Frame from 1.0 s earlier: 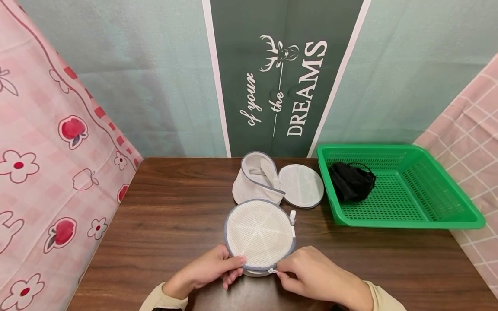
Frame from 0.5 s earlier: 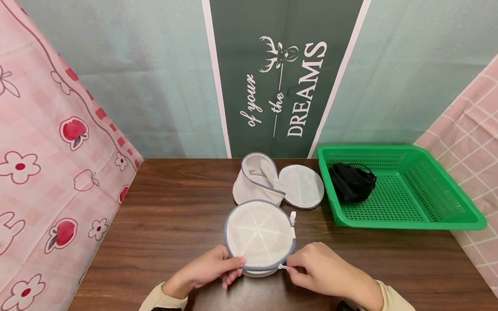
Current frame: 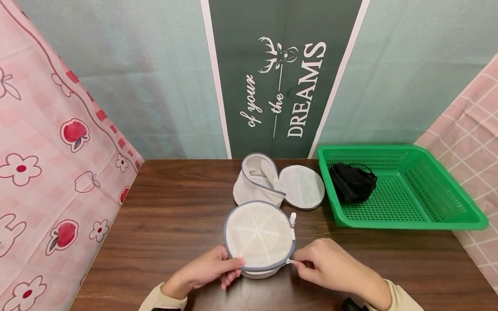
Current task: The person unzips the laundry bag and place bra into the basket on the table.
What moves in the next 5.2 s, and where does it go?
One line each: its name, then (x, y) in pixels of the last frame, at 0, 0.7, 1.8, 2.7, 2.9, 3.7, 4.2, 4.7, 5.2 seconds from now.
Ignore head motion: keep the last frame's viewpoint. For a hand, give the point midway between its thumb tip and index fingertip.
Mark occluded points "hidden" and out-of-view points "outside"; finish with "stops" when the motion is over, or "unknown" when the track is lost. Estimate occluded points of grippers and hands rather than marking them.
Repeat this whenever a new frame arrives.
left hand: (244, 275) (242, 276) (242, 277) (233, 264) (228, 254) (228, 244) stops
right hand: (311, 270) (316, 263) (317, 259) (310, 257) (309, 254) (265, 262) (248, 269) (247, 272) (250, 275)

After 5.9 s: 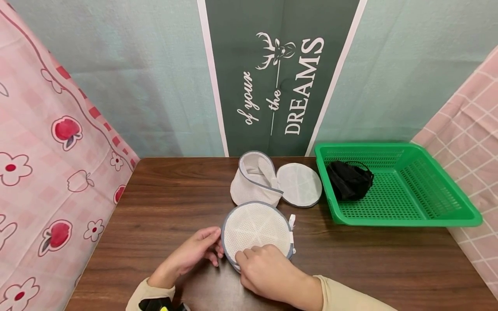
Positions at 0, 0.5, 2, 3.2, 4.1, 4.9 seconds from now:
left hand: (226, 241) (226, 241) (226, 252) (215, 249) (212, 252) (213, 254)
right hand: (249, 272) (249, 273) (253, 268) (304, 242) (332, 234) unknown

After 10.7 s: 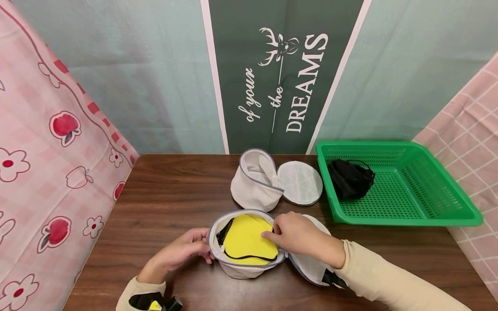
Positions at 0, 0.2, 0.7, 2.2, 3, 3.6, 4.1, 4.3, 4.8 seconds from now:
yellow bra with black trim: (249, 239) (249, 239) (248, 239) (249, 241) (252, 242) (255, 237) (263, 229) (264, 226) (275, 213)
right hand: (276, 241) (276, 241) (268, 239) (265, 238) (267, 240) (272, 229) (283, 217) (286, 213) (297, 203)

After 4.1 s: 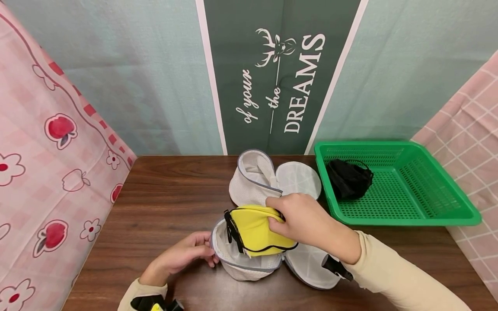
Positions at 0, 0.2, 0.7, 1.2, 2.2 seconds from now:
yellow bra with black trim: (261, 231) (262, 227) (273, 215) (287, 202) hidden
right hand: (281, 219) (284, 215) (296, 204) (309, 193) unknown

